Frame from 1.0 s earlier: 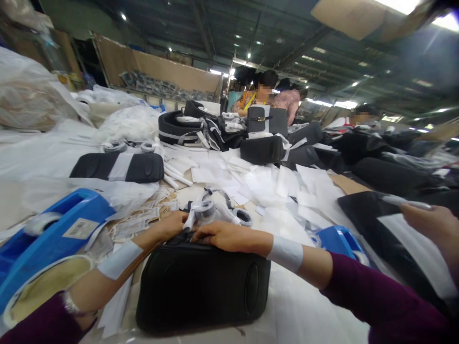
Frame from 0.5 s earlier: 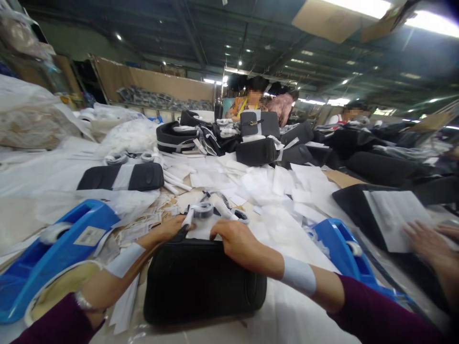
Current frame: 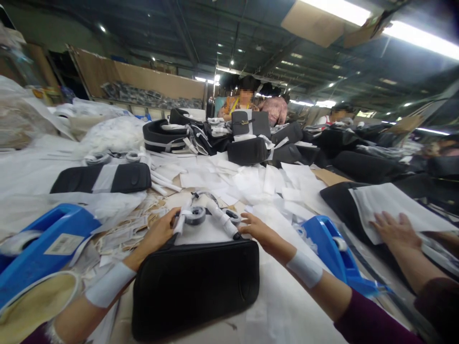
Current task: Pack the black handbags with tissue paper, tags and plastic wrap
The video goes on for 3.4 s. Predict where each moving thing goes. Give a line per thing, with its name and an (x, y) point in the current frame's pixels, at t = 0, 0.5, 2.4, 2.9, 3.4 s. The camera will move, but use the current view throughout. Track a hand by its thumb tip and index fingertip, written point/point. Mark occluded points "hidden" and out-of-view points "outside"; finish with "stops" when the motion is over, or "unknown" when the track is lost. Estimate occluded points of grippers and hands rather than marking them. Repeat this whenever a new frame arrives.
black handbag with white-wrapped handles: (196, 281) (199, 281) (198, 274) (196, 267) (203, 274)
left hand: (180, 228)/(184, 216) (179, 229)/(176, 228) (160, 232)/(168, 227) unknown
right hand: (239, 229)/(240, 214) (233, 227)/(227, 221) (240, 232)/(239, 234) (230, 220)/(228, 217) (228, 215)/(225, 211)

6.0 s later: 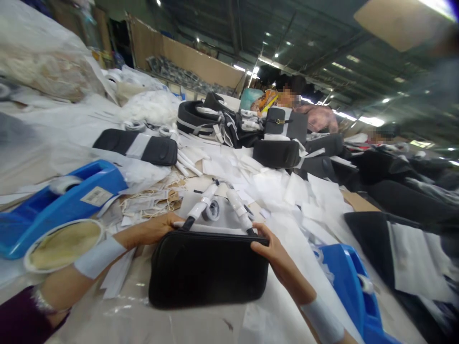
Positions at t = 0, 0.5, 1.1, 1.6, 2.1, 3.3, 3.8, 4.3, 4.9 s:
black handbag with white-wrapped handles: (209, 264) (208, 271) (190, 284) (184, 284) (193, 278) (213, 258) (214, 262) (217, 266) (203, 273)
left hand: (185, 235)/(182, 243) (160, 252)/(187, 230) (167, 262)/(176, 245) (143, 273)/(158, 286) (158, 267)/(177, 254) (193, 246)/(181, 221) unknown
right hand: (251, 241)/(249, 227) (248, 243)/(247, 236) (194, 254)/(200, 234) (191, 253)/(199, 251) (200, 246)/(205, 250) (209, 241)/(210, 234) (282, 267)/(274, 258) (281, 264)/(275, 247) (243, 253)/(247, 252)

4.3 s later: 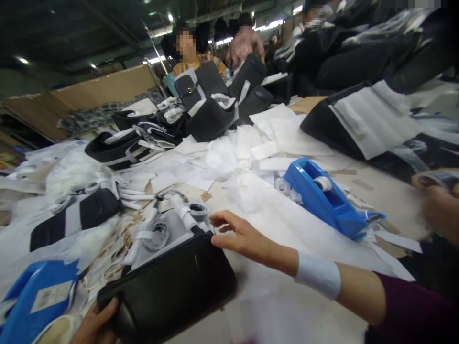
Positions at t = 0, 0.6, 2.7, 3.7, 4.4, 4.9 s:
black handbag with white-wrapped handles: (169, 283) (156, 300) (124, 318) (103, 343) (145, 306) (162, 293)
left hand: (124, 292)/(121, 277) (114, 294)/(125, 278) (118, 315)/(125, 288) (118, 319)/(117, 291) (120, 306)/(133, 288) (123, 292)/(131, 267)
right hand: (214, 241)/(210, 227) (182, 256)/(196, 247) (125, 289)/(119, 268) (87, 327)/(77, 341) (111, 267)/(110, 256) (201, 241)/(208, 230)

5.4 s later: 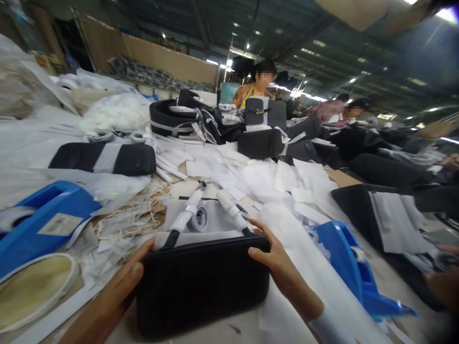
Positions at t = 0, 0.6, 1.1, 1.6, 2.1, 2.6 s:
right hand: (249, 249)/(250, 222) (241, 239)/(248, 228) (242, 250)/(251, 242) (235, 237)/(248, 219) (231, 231)/(236, 212) (230, 231)/(229, 214)

